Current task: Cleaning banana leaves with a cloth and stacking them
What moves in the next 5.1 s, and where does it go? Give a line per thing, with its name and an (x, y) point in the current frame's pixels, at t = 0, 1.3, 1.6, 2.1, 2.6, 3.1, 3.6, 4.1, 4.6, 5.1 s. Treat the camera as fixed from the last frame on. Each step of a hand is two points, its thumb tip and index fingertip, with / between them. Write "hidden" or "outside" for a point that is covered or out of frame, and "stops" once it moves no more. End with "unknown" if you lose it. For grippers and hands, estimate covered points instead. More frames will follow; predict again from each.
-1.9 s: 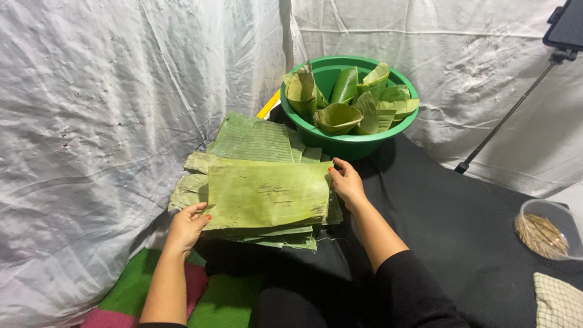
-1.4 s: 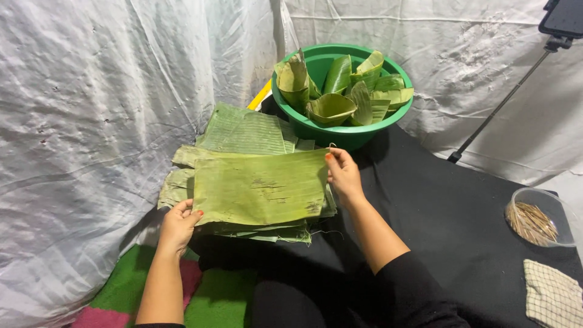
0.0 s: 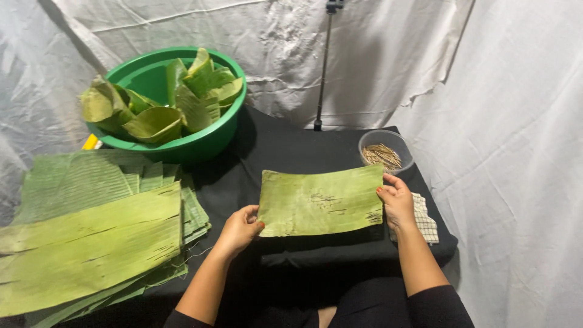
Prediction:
short rectangular banana leaf: (321, 202) (318, 208) (324, 204) (318, 208) (316, 207) (312, 210) (318, 206) (311, 209) (319, 209) (318, 206)
white checkered cloth: (422, 220) (400, 189) (294, 203) (361, 200) (334, 190) (324, 197) (361, 205) (320, 193) (337, 194) (362, 206)
left hand: (263, 228)/(262, 210) (274, 208)/(271, 204) (273, 209)/(270, 207) stops
right hand: (377, 189)/(386, 175) (394, 192)/(395, 180) (280, 216)/(279, 198) (353, 201)/(351, 192) (322, 193)/(323, 180) (316, 197)/(318, 186) (354, 210)/(355, 196) (315, 195)/(312, 182) (333, 195)/(328, 184) (355, 213)/(355, 198)

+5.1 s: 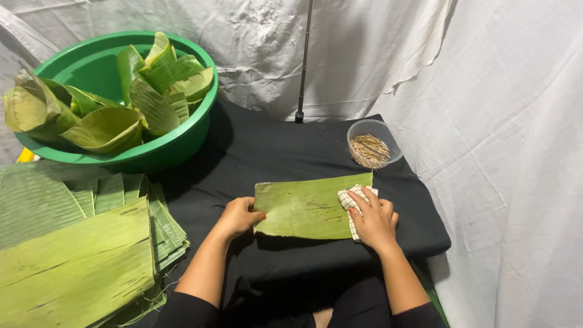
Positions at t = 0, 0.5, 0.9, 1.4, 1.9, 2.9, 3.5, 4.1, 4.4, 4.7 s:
short rectangular banana leaf: (312, 209) (302, 213) (333, 197) (346, 198) (335, 205) (319, 209) (318, 198) (315, 209) (301, 210) (318, 209)
white checkered cloth: (357, 204) (315, 200) (315, 217) (315, 217) (302, 205) (285, 199) (317, 218) (253, 216) (327, 207) (283, 193)
left hand: (263, 220)/(262, 211) (262, 220)/(261, 212) (265, 221)/(262, 214) (281, 203)/(272, 181) (334, 219)/(326, 204) (317, 210)/(306, 194) (343, 236)/(337, 219) (280, 229)/(274, 212) (354, 227)/(347, 207) (306, 204)/(299, 191)
right hand: (352, 212)/(350, 197) (311, 204)/(309, 190) (343, 201)/(344, 188) (370, 207)/(370, 198) (372, 207)/(369, 201) stops

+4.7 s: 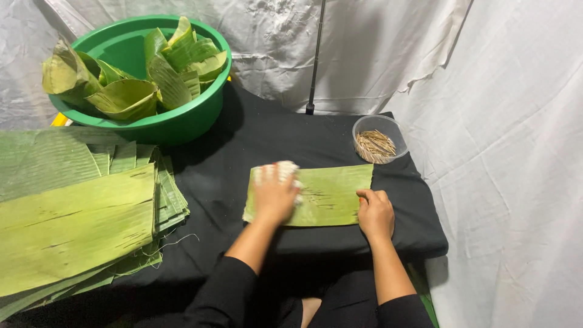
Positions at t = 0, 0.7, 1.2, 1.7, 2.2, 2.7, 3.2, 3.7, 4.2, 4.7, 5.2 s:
short rectangular banana leaf: (312, 196) (290, 190) (310, 198) (289, 192) (310, 198) (291, 185) (309, 197) (328, 196) (312, 195) (323, 195) (322, 195)
white checkered cloth: (281, 178) (314, 198) (253, 198) (315, 191) (249, 187) (315, 195) (270, 196) (311, 177) (286, 175) (307, 171) (300, 174)
left hand: (299, 188)/(295, 176) (337, 218)/(331, 198) (273, 212)/(268, 197) (337, 207)/(332, 191) (265, 199)/(263, 186) (338, 214)/(333, 195) (289, 212)/(286, 197) (318, 195)/(325, 185) (301, 189)/(300, 177) (312, 187)/(321, 175) (317, 187)/(313, 174)

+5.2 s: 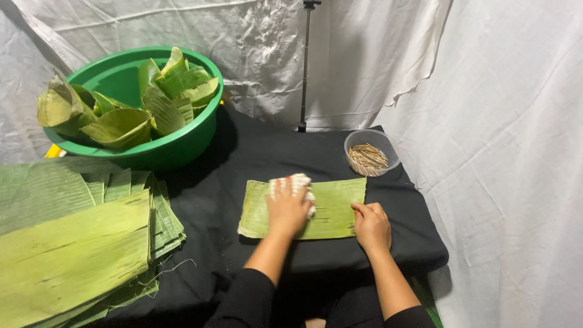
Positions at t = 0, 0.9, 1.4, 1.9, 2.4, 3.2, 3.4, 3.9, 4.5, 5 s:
short rectangular banana leaf: (319, 209) (305, 209) (310, 209) (327, 209) (319, 206) (307, 212) (304, 212) (306, 215) (307, 228) (313, 209)
white checkered cloth: (294, 190) (264, 212) (243, 213) (249, 211) (200, 199) (193, 213) stops
left hand: (312, 201)/(307, 189) (284, 225)/(278, 211) (259, 224)/(255, 210) (264, 223)/(262, 210) (223, 209)/(223, 199) (248, 239)/(248, 234) (243, 237)/(244, 234) (245, 252)/(248, 233) (239, 238)/(243, 226) (252, 197)/(248, 196)
right hand: (357, 214)/(352, 208) (357, 211)/(356, 201) (361, 212)/(359, 200) (382, 209)/(378, 195) (372, 208)/(370, 196) (368, 239)/(363, 224) (364, 242)/(356, 220) (372, 230)/(364, 219) (381, 230)/(376, 222) (354, 189)/(356, 186)

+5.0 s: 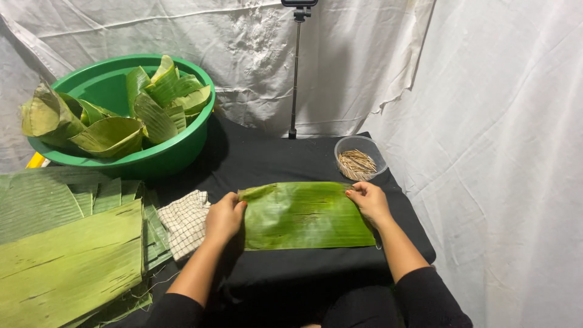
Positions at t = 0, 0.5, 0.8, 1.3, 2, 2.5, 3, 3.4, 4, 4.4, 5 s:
white checkered cloth: (185, 222) (185, 222) (185, 222) (197, 210) (240, 188) (294, 215) (277, 204) (267, 193) (292, 214) (243, 210) (266, 213)
left hand: (245, 205)/(241, 203) (242, 204)/(234, 199) (227, 234)/(216, 200) (214, 212)/(194, 197) (234, 202)/(233, 190) (323, 232)/(322, 221) (298, 210)/(298, 197) (290, 204)/(287, 192) (317, 227)/(310, 211) (266, 221)/(261, 209) (293, 228)/(285, 213)
right hand: (346, 195)/(348, 191) (359, 219)/(353, 213) (356, 218)/(348, 215) (355, 218)/(347, 215) (347, 224)/(344, 215) (349, 225)/(344, 216) (351, 224)/(342, 216) (354, 222)/(342, 217) stops

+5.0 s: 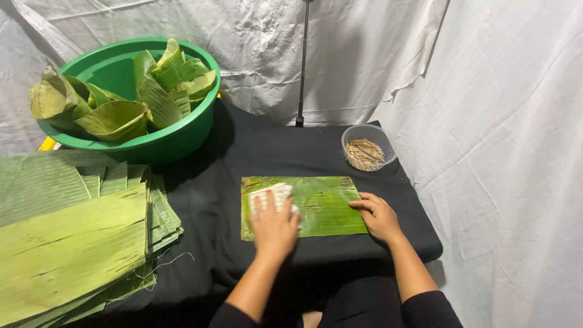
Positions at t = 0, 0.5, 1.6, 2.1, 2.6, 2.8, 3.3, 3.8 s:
short rectangular banana leaf: (306, 207) (321, 207) (302, 209) (285, 209) (299, 209) stops
white checkered cloth: (271, 200) (295, 190) (333, 203) (301, 182) (331, 187) (338, 178) (318, 199) (324, 191)
left hand: (298, 216)/(290, 201) (314, 207)/(311, 190) (259, 222)/(250, 200) stops
right hand: (362, 213)/(350, 205) (362, 211)/(350, 204) (326, 212)/(325, 197) (294, 192)/(289, 179) (328, 191)/(325, 180) (333, 180)/(331, 174) (312, 207)/(310, 193) (318, 198)/(315, 187)

